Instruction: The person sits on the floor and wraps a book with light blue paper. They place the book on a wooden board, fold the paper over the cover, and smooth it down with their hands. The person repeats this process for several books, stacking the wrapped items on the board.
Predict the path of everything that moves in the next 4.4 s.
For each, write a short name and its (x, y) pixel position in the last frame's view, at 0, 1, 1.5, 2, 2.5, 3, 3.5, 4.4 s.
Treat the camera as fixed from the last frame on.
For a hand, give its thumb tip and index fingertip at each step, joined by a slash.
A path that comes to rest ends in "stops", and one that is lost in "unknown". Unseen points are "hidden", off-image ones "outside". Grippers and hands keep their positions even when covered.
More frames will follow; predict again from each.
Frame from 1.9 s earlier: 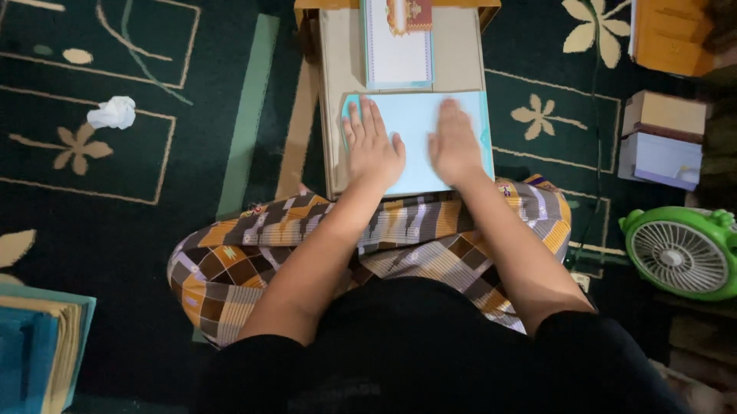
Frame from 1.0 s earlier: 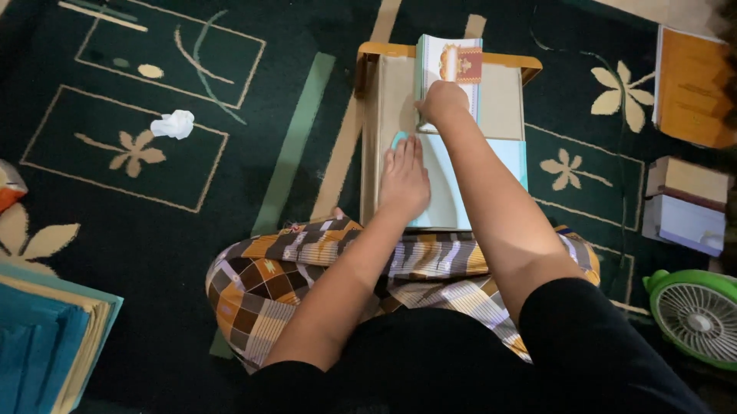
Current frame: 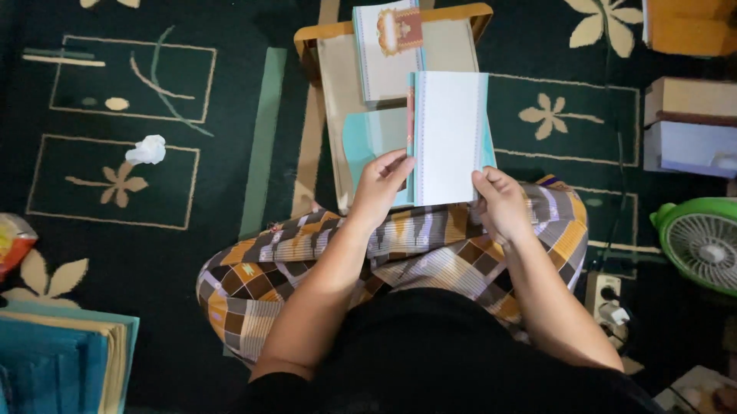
light blue invitation card: (447, 138) (426, 163) (424, 154) (423, 153) (422, 154) (414, 155) stops
left hand: (412, 160)/(411, 150) (367, 181)/(357, 199) (370, 170)/(357, 183) (369, 168)/(358, 182) (370, 167)/(357, 182) (406, 171)/(408, 149) (406, 166)/(392, 137) (397, 153)/(384, 135)
right hand: (474, 171)/(474, 187) (480, 191)/(487, 185) (481, 172)/(490, 161) (481, 167)/(494, 159) (436, 150)/(442, 131) (414, 156)/(420, 128) (415, 148)/(420, 121) (435, 156)/(439, 127)

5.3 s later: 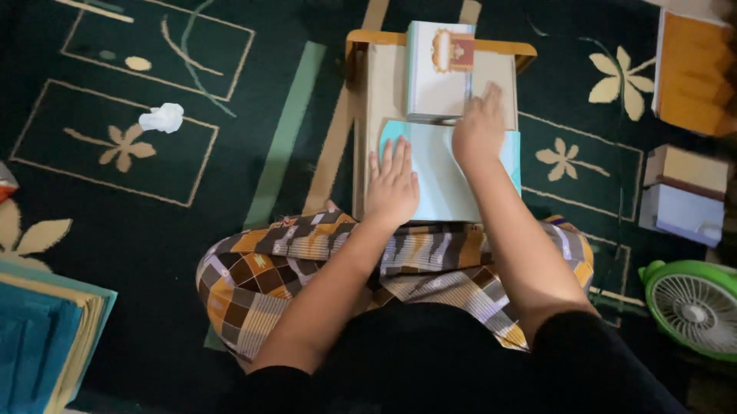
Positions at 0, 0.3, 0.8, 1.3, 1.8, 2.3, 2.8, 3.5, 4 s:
light blue invitation card: (441, 70) (441, 67) (480, 51) (503, 159) (480, 173) (458, 196) (454, 173) stops
left hand: (415, 173)/(409, 145) (415, 173)/(407, 143) (417, 174)/(407, 145) (454, 168)/(459, 169) (478, 177)/(451, 168) (405, 202)/(392, 211) (400, 175)/(390, 181) (408, 176)/(395, 182) (397, 152)/(389, 125)
right hand: (462, 124)/(477, 102) (401, 85)/(440, 72) (489, 73)/(487, 61) (518, 189)/(517, 181) (475, 196)/(477, 172) (503, 229)/(508, 233) (507, 193)/(518, 190) (490, 173)/(522, 157) (452, 169)/(460, 144)

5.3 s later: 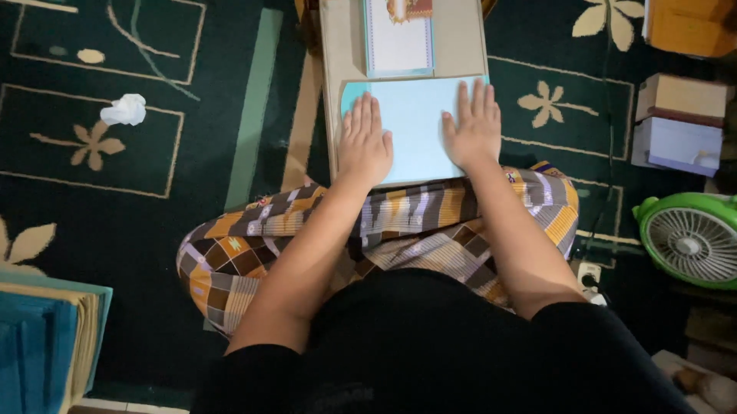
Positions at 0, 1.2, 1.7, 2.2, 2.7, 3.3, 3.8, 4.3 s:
stack of unfolded light blue cards: (417, 131) (417, 131) (417, 131) (417, 131) (418, 129) (420, 125) (430, 123) (433, 114)
light blue invitation card: (417, 130) (417, 130) (417, 130) (417, 130) (418, 127) (420, 124) (430, 121) (433, 112)
left hand: (388, 132)/(374, 102) (379, 125)/(365, 99) (375, 124)/(364, 96) (373, 100)/(341, 106) (383, 128)/(350, 100) (363, 104)/(343, 97) (372, 110)/(356, 83) (365, 122)/(353, 109)
right hand: (444, 114)/(465, 86) (459, 144)/(476, 112) (452, 139)/(468, 106) (447, 140)/(463, 111) (448, 143)/(469, 113) (440, 137)/(471, 110) (475, 111)/(512, 97) (480, 124)/(489, 104)

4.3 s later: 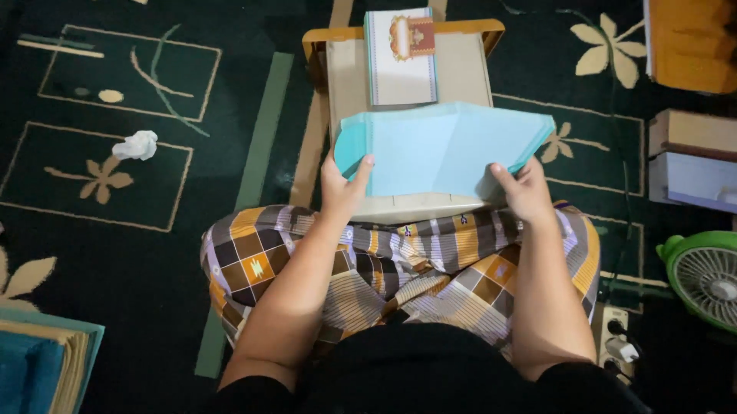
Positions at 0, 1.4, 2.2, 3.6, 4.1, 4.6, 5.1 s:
stack of unfolded light blue cards: (440, 152) (421, 167) stops
light blue invitation card: (440, 149) (394, 180) (394, 180) (394, 180) (394, 180) (394, 180) hidden
light blue invitation card: (403, 58) (403, 58) (403, 58) (400, 59) (418, 49) (413, 130) (425, 153)
left hand: (369, 159)/(357, 146) (396, 165)/(387, 135) (388, 162)/(372, 132) (386, 164)/(371, 132) (385, 144)/(378, 120) (378, 135)/(380, 131) (350, 144)/(363, 136)
right hand: (489, 162)/(498, 141) (415, 155)/(422, 128) (371, 89)/(409, 76) (398, 102)/(397, 88) (459, 82)/(449, 74) (473, 196)/(500, 159) (459, 176)/(468, 170)

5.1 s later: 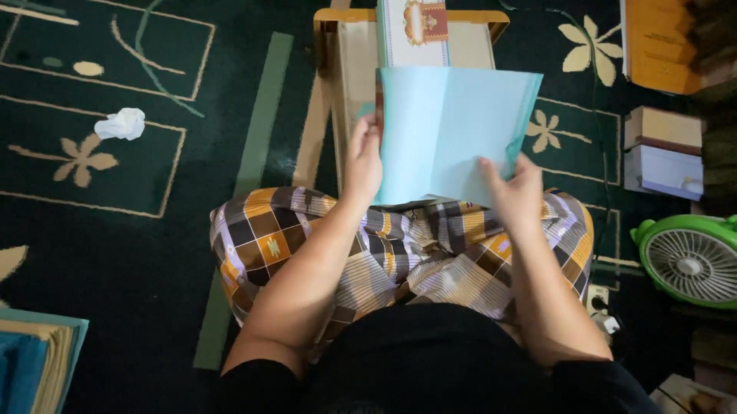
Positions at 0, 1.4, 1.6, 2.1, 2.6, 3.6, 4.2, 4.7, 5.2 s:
light blue invitation card: (449, 135) (433, 149) stops
light blue invitation card: (416, 32) (416, 32) (416, 32) (416, 32) (416, 32) (416, 32) (416, 32) (418, 35) (431, 123)
left hand: (374, 125)/(385, 117) (372, 142)/(367, 150) (374, 142)/(369, 149) (373, 141)/(356, 124) (398, 143)/(382, 117) (395, 142)/(377, 112) (395, 141)/(375, 111) (395, 139)/(376, 110) (397, 136)/(391, 118)
right hand: (478, 159)/(485, 154) (493, 153)/(504, 146) (491, 155)/(517, 136) (432, 152)/(436, 123) (430, 149)/(435, 123) (458, 141)/(483, 122) (421, 77)/(461, 56) (443, 57)/(452, 67) (394, 206)/(411, 184)

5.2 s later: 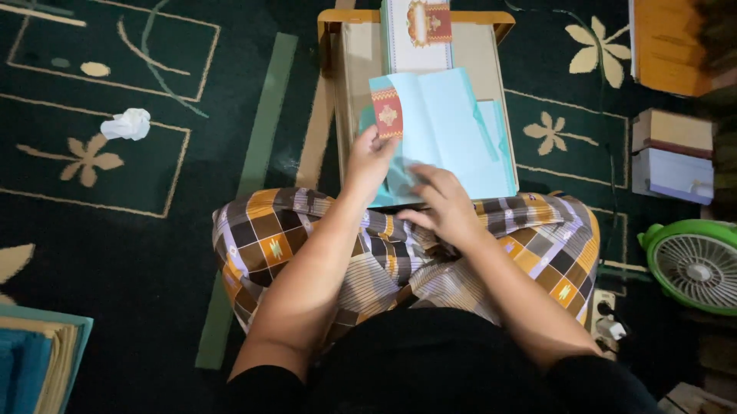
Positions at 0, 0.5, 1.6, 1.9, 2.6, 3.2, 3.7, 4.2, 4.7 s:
light blue invitation card: (432, 129) (453, 121) (437, 153) stops
left hand: (398, 142)/(392, 124) (398, 141)/(370, 112) (382, 161)/(365, 172) (378, 162)/(364, 173) (378, 158)/(365, 161) (407, 161)/(392, 132) (412, 159)/(389, 123) (405, 151)/(378, 117) (392, 149)/(378, 117)
right hand: (395, 212)/(412, 190) (500, 147)/(504, 145) (497, 171)/(502, 171) (497, 173)/(508, 169) (427, 153)/(432, 124) (423, 149)/(431, 121) (421, 143)/(429, 116) (454, 143)/(486, 120) (453, 84)/(467, 87)

